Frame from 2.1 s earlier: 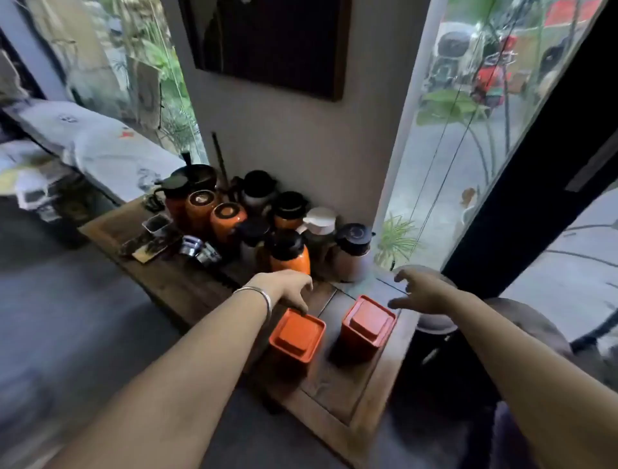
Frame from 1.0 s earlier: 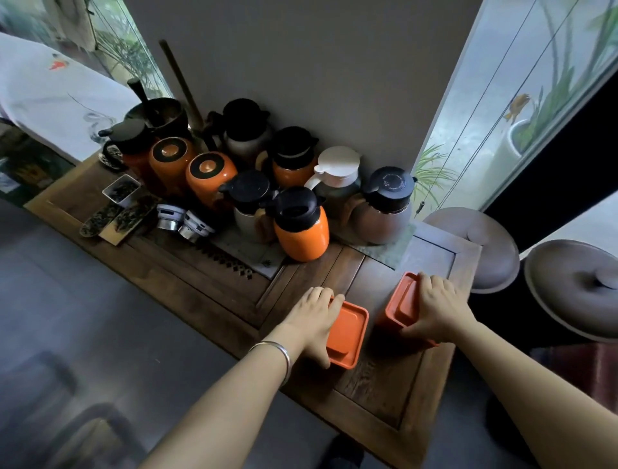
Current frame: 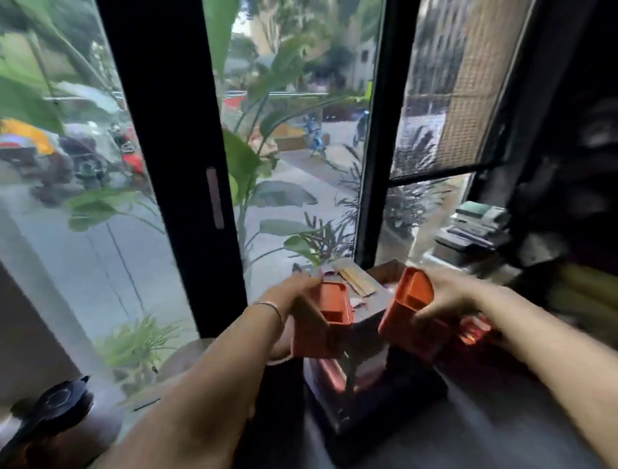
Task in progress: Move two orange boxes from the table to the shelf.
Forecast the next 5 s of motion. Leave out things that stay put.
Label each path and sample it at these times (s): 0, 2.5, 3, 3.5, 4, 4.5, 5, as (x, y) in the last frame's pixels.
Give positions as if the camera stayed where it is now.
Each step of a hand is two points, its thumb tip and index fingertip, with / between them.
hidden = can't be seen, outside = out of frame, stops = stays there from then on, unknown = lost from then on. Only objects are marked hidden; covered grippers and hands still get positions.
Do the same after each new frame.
orange tin box with black characters: (322, 322) outside outside outside outside outside outside
orange tin box with black characters: (413, 315) outside outside outside outside outside outside
left hand: (324, 303)/(315, 285) outside outside outside outside outside outside
right hand: (412, 324)/(411, 284) outside outside unknown

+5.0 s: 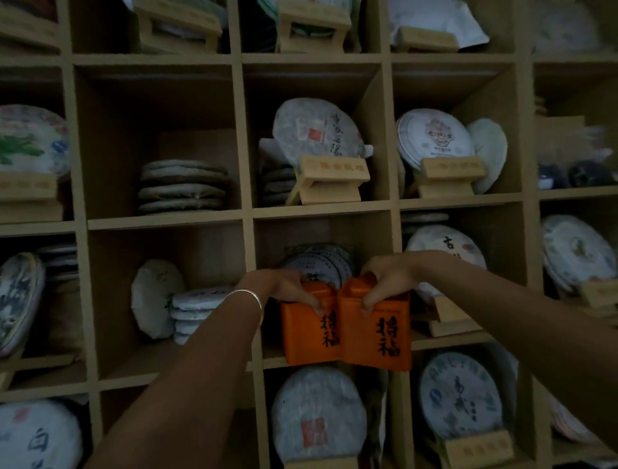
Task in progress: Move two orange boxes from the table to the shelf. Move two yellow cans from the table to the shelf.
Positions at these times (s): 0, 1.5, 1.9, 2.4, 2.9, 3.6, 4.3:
orange tin box with black characters: (375, 326) (361, 316) stops
left hand: (325, 315)/(311, 287) (305, 310)/(314, 279) (306, 309)/(314, 279) (306, 311)/(314, 278) (306, 311)/(315, 279) (333, 286)/(332, 265) outside
right hand: (361, 315)/(362, 301) (356, 307)/(341, 287) (358, 306)/(341, 285) (358, 305)/(340, 284) (358, 305)/(341, 283) (357, 289)/(347, 270) outside

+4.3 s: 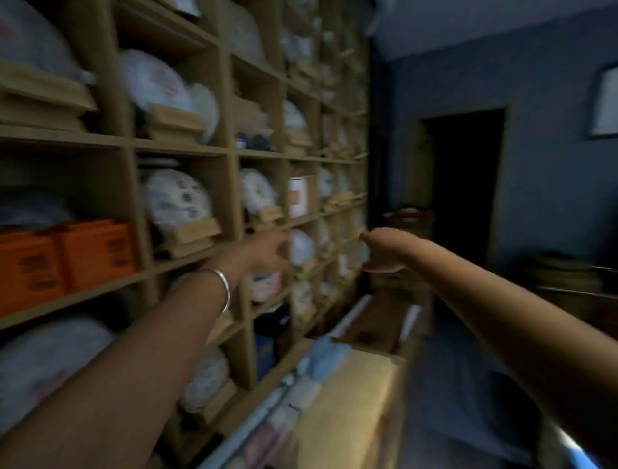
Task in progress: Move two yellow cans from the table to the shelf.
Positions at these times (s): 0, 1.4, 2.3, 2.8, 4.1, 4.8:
yellow tea can: hidden outside outside (589, 425) hidden outside
left hand: (291, 266)/(292, 242) outside outside (588, 432)/(549, 382) outside outside
right hand: (358, 266)/(360, 242) outside outside outside outside outside

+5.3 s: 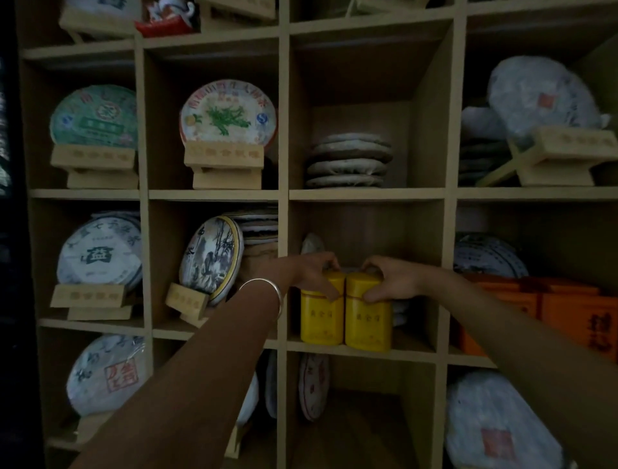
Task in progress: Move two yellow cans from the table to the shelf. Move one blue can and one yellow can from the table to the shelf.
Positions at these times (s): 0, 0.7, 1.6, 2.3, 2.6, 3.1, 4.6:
left hand: (337, 297)/(338, 267) (321, 305)/(332, 264) (309, 302)/(326, 268) (345, 288)/(351, 242) (460, 305)/(470, 258) unknown
right hand: (359, 297)/(358, 270) (371, 313)/(366, 270) (363, 310)/(355, 270) (386, 302)/(383, 253) (506, 317)/(489, 256) unknown

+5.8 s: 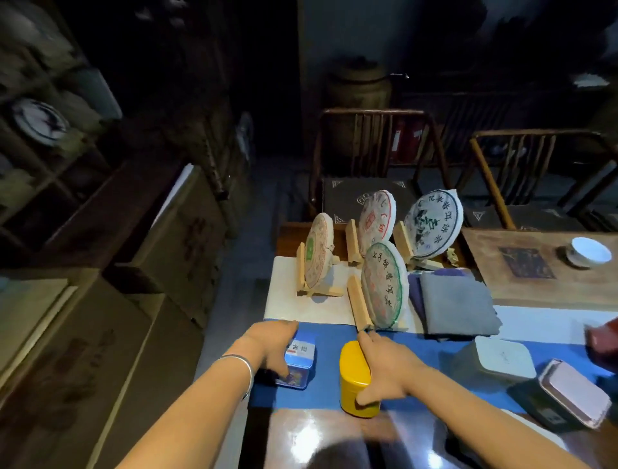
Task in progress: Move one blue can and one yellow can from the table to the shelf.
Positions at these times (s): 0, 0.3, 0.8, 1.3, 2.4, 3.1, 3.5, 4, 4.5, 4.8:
yellow tea can: (358, 379) (281, 389) outside hidden hidden hidden hidden hidden hidden hidden
blue square tea can: (295, 364) (202, 407) outside hidden hidden hidden hidden hidden hidden hidden
left hand: (290, 374)/(293, 335) (203, 431)/(198, 378) unknown
right hand: (359, 398)/(362, 351) (284, 408)/(280, 349) outside unknown

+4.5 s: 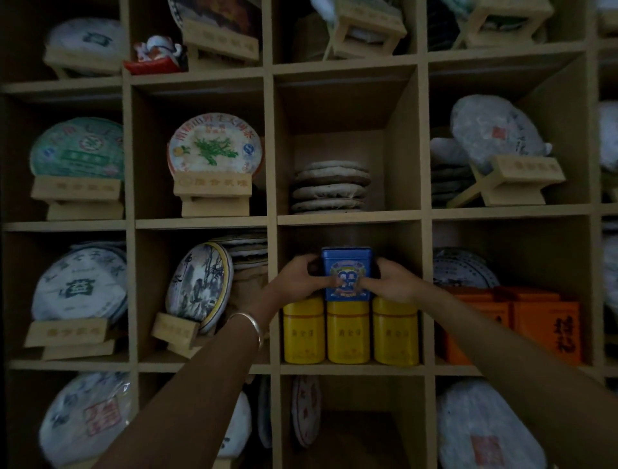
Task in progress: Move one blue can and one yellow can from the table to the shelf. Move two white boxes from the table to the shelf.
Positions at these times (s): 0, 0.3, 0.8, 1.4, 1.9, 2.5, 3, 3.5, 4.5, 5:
left hand: (340, 282)/(335, 268) (341, 274)/(335, 260) (339, 278)/(329, 265) (334, 279)/(330, 260) (344, 342)/(338, 314) (392, 362)/(391, 342) (395, 364)/(390, 342) (442, 411)/(439, 392) unknown
right hand: (351, 285)/(355, 268) (352, 276)/(355, 267) (352, 280)/(358, 267) (356, 282)/(365, 257) (406, 347)/(406, 307) (415, 371)/(409, 349) (411, 369)/(408, 335) (507, 436)/(505, 394) unknown

